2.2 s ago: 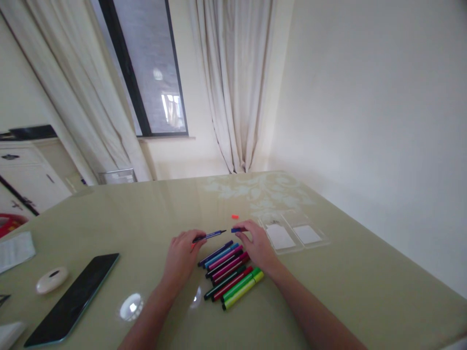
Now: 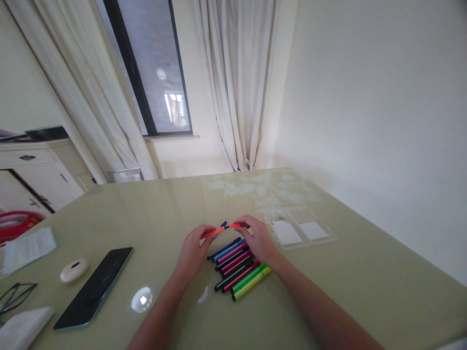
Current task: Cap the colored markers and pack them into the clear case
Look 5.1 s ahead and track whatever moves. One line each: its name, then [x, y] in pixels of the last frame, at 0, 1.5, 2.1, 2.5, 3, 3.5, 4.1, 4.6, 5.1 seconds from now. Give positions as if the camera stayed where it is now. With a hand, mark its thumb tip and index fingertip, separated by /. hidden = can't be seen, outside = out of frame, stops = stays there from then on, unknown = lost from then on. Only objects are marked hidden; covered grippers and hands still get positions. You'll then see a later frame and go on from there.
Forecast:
yellow marker: [252, 284] [252, 284] [256, 279] [234, 256] [221, 244] [219, 237] [235, 234] [240, 230] [249, 225]
bright green marker: [250, 278] [250, 278] [255, 274] [235, 252] [221, 241] [228, 235] stops
red marker: [242, 277] [242, 277] [254, 266] [233, 246] [219, 237] stops
light blue marker: [231, 253] [238, 245] hidden hidden hidden hidden [199, 234] stops
navy marker: [224, 248] [231, 244] [216, 254] hidden hidden hidden [193, 235] stops
orange marker: [215, 232] [232, 238] [227, 241] [219, 228] [201, 225] stops
orange marker cap: [235, 226] [238, 233] [238, 233] [227, 223] [212, 218] stops
clear plastic case: [299, 228] [299, 228] [299, 231] [280, 232] [262, 234] [264, 236] [271, 238] stops
left hand: [214, 233]/[216, 231] [230, 247]/[229, 236] [259, 286]/[254, 247] [235, 254]/[231, 231] [220, 243]/[221, 230] [221, 236]/[219, 240] [230, 239]/[231, 249] [234, 243]/[235, 256] [242, 258]/[240, 245]
right hand: [236, 225]/[233, 225] [242, 223]/[238, 222] [286, 215]/[287, 218] [274, 218]/[271, 218] [258, 226]/[252, 217] [255, 218]/[253, 216] [245, 213]/[247, 218] [241, 219]/[243, 217] [250, 210]/[250, 211]

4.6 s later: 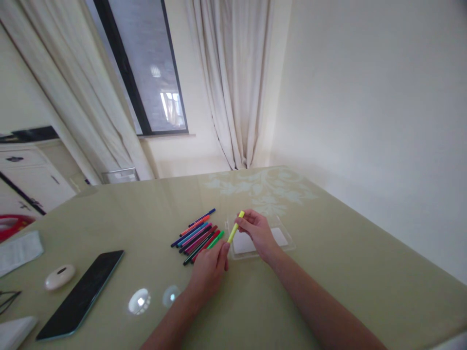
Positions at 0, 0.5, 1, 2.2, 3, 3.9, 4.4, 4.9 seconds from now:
yellow marker: [234, 230] [243, 225] [241, 236] [234, 243] stops
bright green marker: [215, 241] [215, 241] [215, 241] [221, 235] [232, 233] [241, 243] [241, 243] [237, 242]
left hand: [228, 243]/[231, 256] [238, 259]/[235, 245] [238, 265]/[237, 247] [221, 244]/[222, 245] [227, 243]/[227, 244] [239, 266]/[244, 249] [235, 255]/[238, 245] [214, 240]/[210, 246]
right hand: [236, 218]/[238, 217] [245, 209]/[245, 210] [239, 220]/[240, 221] [244, 229]/[235, 229] [231, 221]/[233, 227] [240, 231]/[237, 227] [240, 232]/[239, 236] [237, 226]/[236, 230]

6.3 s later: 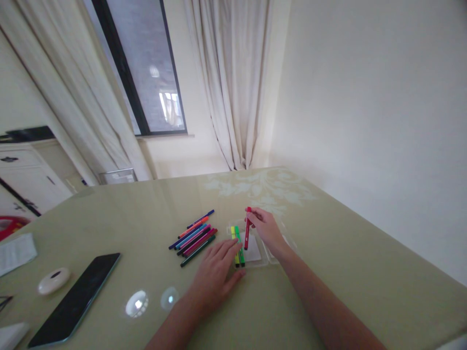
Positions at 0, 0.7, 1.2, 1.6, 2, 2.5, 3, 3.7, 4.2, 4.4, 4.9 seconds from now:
red marker: [247, 228] [241, 246] stops
dark green marker: [198, 252] [198, 252] [211, 240] [214, 237] [224, 237] [249, 243] [243, 247] [242, 248] [242, 248] [240, 249] [237, 248]
brown marker: [200, 244] [200, 244] [200, 244] [200, 244] [200, 244] [200, 244] [200, 244] [200, 244] [200, 244] [200, 244] [212, 237]
left hand: [242, 269]/[244, 246] [238, 268]/[246, 251] [205, 242]/[203, 239] [211, 242]/[210, 246] [222, 242]/[226, 249] [242, 272]/[248, 250] [238, 270]/[247, 253] [238, 269]/[246, 253] [238, 269]/[248, 254] [238, 266]/[246, 255] [207, 243]/[207, 240]
right hand: [246, 213]/[244, 213] [241, 233]/[239, 236] [241, 228]/[239, 231] [234, 230]/[233, 233] [227, 228]/[227, 230] [246, 220]/[244, 221] [242, 231]/[240, 232] stops

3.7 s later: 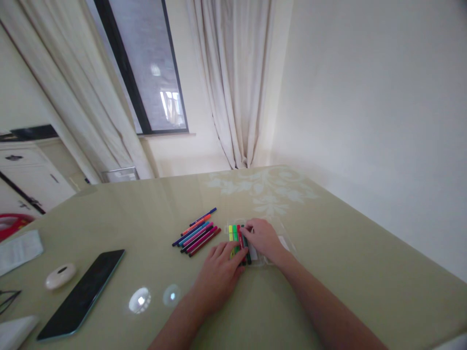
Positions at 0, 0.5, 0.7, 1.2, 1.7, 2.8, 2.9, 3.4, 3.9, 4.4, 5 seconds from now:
brown marker: [205, 242] [205, 242] [205, 242] [214, 234] [228, 233] [247, 233] [248, 236] [244, 245] [244, 245] [241, 240] [241, 240]
magenta marker: [201, 240] [201, 240] [201, 240] [201, 240] [201, 240] [201, 240] [201, 240] [201, 240] [201, 240] [207, 230] [251, 232]
left hand: [240, 266]/[248, 251] [241, 266]/[250, 252] [240, 263]/[249, 253] [210, 240]/[210, 237] [221, 238]/[224, 243] [246, 267]/[244, 247] [245, 267]/[242, 247] [243, 269]/[249, 254] [238, 256]/[242, 247] [200, 235]/[199, 239] [249, 272]/[249, 247]
right hand: [242, 228]/[244, 236] [242, 228]/[243, 233] [241, 229]/[243, 235] [242, 228]/[244, 232] [233, 225]/[231, 230] [243, 212]/[247, 216] [244, 215]/[248, 218] [240, 230]/[240, 228] [241, 231]/[242, 235] [239, 226]/[240, 231] [249, 211]/[246, 215]

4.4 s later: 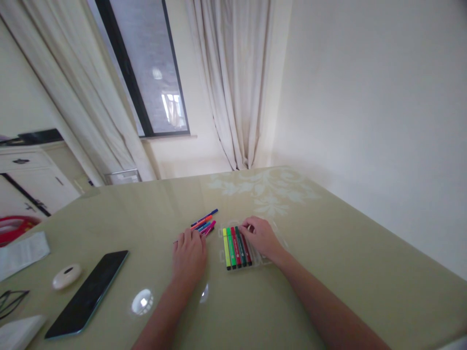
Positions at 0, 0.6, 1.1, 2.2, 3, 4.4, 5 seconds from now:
magenta marker: [209, 230] [253, 232] [248, 243] stops
black marker: [199, 240] [199, 240] [199, 240] [220, 229] [262, 224] [266, 231] [254, 229]
left hand: [202, 235]/[201, 239] [251, 272]/[251, 247] [243, 266]/[253, 252] [213, 234]/[217, 239] [246, 264]/[243, 242] [246, 264]/[243, 242] [248, 266]/[257, 252]
right hand: [241, 226]/[242, 232] [250, 211]/[247, 215] [246, 229]/[244, 230] [236, 228]/[234, 233] [256, 209]/[254, 211] [262, 221]/[258, 221] [253, 227]/[253, 225]

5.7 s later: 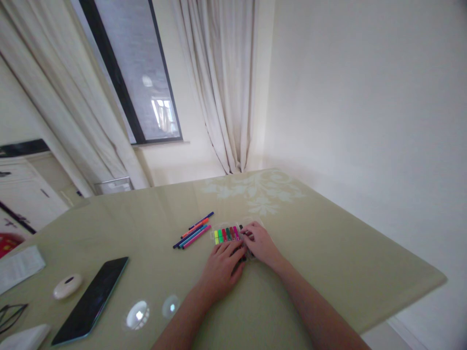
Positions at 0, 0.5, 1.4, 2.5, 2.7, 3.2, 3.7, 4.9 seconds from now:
pink marker: [197, 237] [197, 237] [197, 237] [200, 236] [201, 228] [238, 243] [253, 229] [244, 242]
left hand: [242, 264]/[249, 250] [242, 262]/[251, 249] [234, 252]/[239, 239] [191, 242]/[188, 243] [197, 235]/[198, 238] [234, 254]/[240, 244] [244, 263]/[246, 243] [241, 263]/[249, 255]
right hand: [244, 236]/[238, 235] [246, 236]/[244, 241] [244, 232]/[248, 247] [243, 234]/[246, 246] [241, 234]/[243, 246] [240, 234]/[236, 240] [254, 220]/[248, 224] [245, 240]/[243, 244]

